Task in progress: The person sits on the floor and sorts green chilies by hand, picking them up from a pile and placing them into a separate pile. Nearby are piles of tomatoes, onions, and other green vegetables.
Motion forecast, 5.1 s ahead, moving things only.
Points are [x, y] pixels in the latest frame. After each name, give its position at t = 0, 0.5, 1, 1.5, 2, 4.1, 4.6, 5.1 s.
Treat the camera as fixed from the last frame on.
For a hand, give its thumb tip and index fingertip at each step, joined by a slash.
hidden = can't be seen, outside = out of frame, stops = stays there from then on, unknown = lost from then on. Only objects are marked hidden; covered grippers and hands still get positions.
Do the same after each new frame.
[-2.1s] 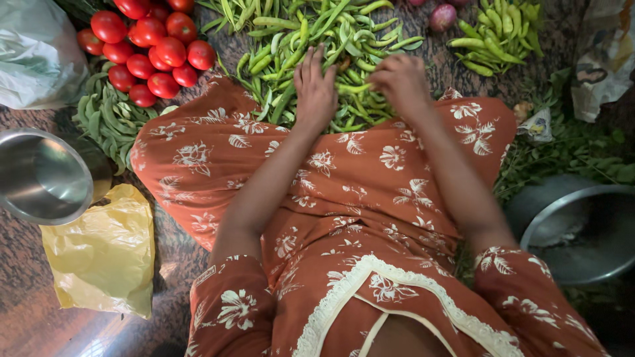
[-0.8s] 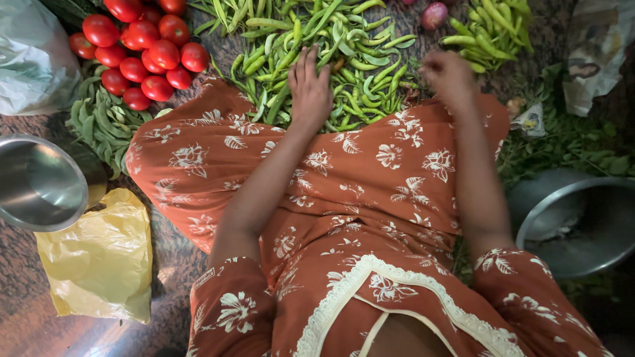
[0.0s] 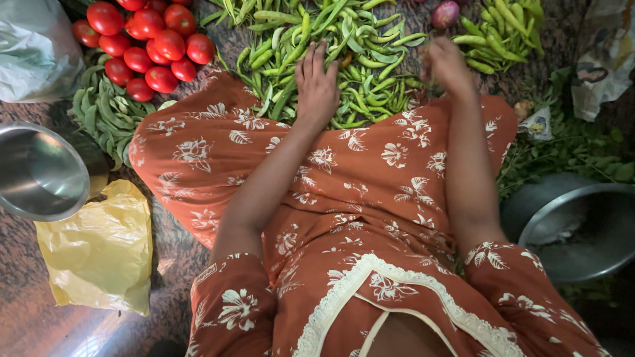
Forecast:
small bunch of green chilies: hidden [386, 71] [439, 47] [407, 45] [419, 37] hidden hidden hidden
left hand: [331, 82]/[334, 62] [339, 86]/[349, 68] [348, 93]/[355, 78] [347, 92]/[355, 76] [345, 92]/[353, 77] [346, 92]/[355, 77] [345, 91]/[353, 78] [343, 89]/[348, 75]
right hand: [428, 49]/[421, 52] [388, 79]/[379, 72] [437, 31]/[442, 22] [405, 49]/[406, 36] [403, 42]/[415, 33] unknown

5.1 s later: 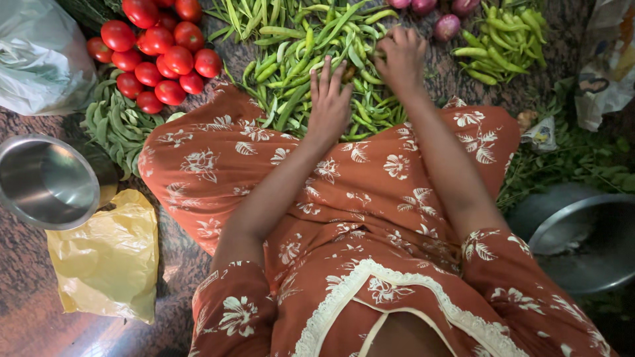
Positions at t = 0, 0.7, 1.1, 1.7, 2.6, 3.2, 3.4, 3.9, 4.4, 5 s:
bunch of pale green chilies: hidden [388, 70] [382, 22] [411, 35] [373, 61] [413, 22] [427, 39] [368, 70] [403, 53] [382, 66]
orange-red chili: [349, 72] [349, 72] [349, 72] [349, 72] [349, 72] [349, 72] [349, 72] [353, 73] [374, 62] hidden
left hand: [344, 100]/[349, 86] [346, 99]/[350, 86] [348, 99]/[352, 86] [348, 98]/[351, 87] [339, 78]/[346, 69] [331, 74]/[335, 61] [335, 73]/[332, 61] [333, 77]/[326, 54] stops
right hand: [378, 58]/[380, 49] [391, 76]/[389, 65] [387, 24]/[384, 15] [412, 38]/[416, 28] [371, 59]/[366, 47] [416, 21]/[425, 12] [426, 24]/[428, 21] [357, 73]/[362, 63] [386, 66]/[384, 56] [379, 64]/[374, 58]

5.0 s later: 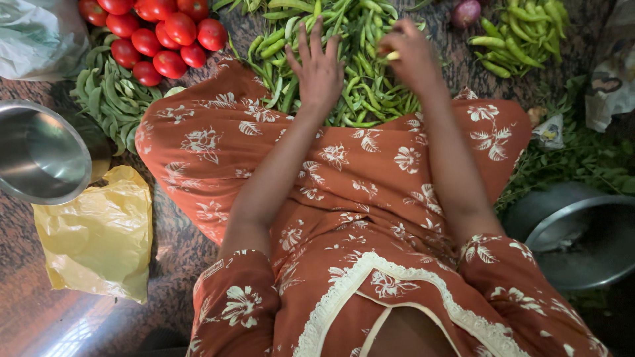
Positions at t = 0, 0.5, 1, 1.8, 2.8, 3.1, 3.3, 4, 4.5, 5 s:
bunch of pale green chilies: [393, 56] [424, 40] [377, 53] [418, 73] [509, 31] [535, 20] [511, 49] stops
right hand: [388, 53]/[384, 47] [399, 50]/[406, 45] [380, 57]/[382, 46] [406, 52]/[394, 53] unknown

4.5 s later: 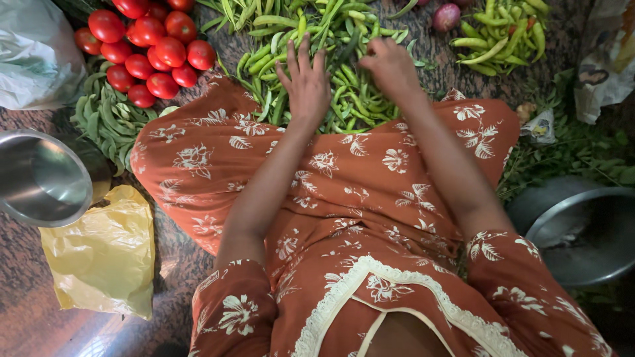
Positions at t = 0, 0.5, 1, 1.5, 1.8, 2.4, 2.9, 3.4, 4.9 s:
handful of green chilies: hidden hidden [356, 67] [416, 43] [367, 70] [428, 30] [394, 93] [440, 57] [432, 62]
right hand: [370, 66]/[361, 64] [384, 58]/[379, 56] [363, 79]/[353, 77] [401, 47]/[402, 38] [366, 90]/[361, 76] [423, 20]/[423, 21] [386, 107]/[393, 88] [443, 25]/[439, 22] [433, 25]/[427, 30]

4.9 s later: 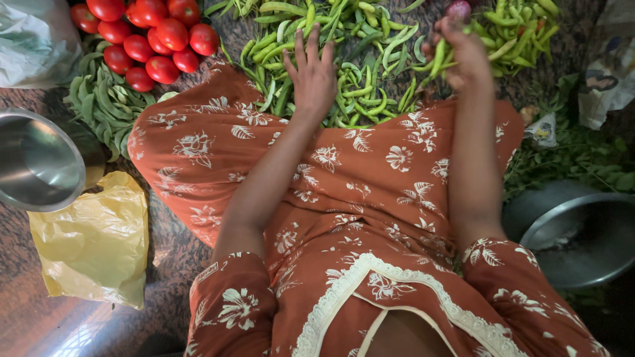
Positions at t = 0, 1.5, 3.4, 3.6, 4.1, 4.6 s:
handful of green chilies: [438, 60] [418, 77] [506, 28] stops
left hand: [329, 66]/[328, 42] [332, 70]/[329, 45] [331, 71]/[330, 46] [331, 71]/[329, 47] [358, 110]/[366, 77] [346, 110]/[357, 77]
right hand: [440, 21]/[434, 26] [395, 66]/[391, 63] unknown

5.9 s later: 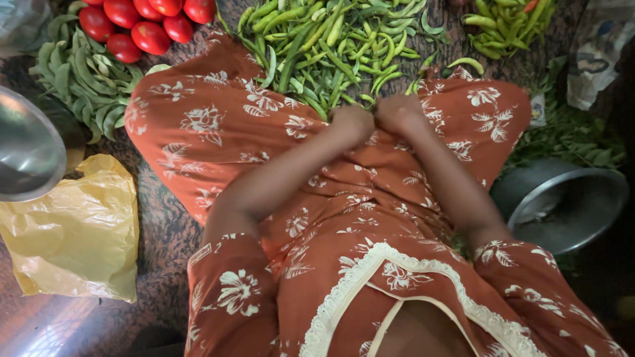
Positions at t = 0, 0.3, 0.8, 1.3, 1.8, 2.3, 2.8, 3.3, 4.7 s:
thin green chili: hidden hidden hidden hidden hidden [395, 70] [419, 72] [453, 77] [417, 66]
left hand: [363, 128]/[360, 125] [368, 110]/[370, 104] [371, 96]/[370, 76] [364, 81]/[369, 71] [357, 59]/[364, 55] stops
right hand: [380, 116]/[384, 114] [394, 73]/[393, 67] [396, 72]/[401, 68] [378, 85]/[389, 81] [419, 59]/[414, 55] [390, 77]/[399, 65] [412, 77]/[415, 70] [440, 47]/[442, 42] [422, 77]/[409, 69]

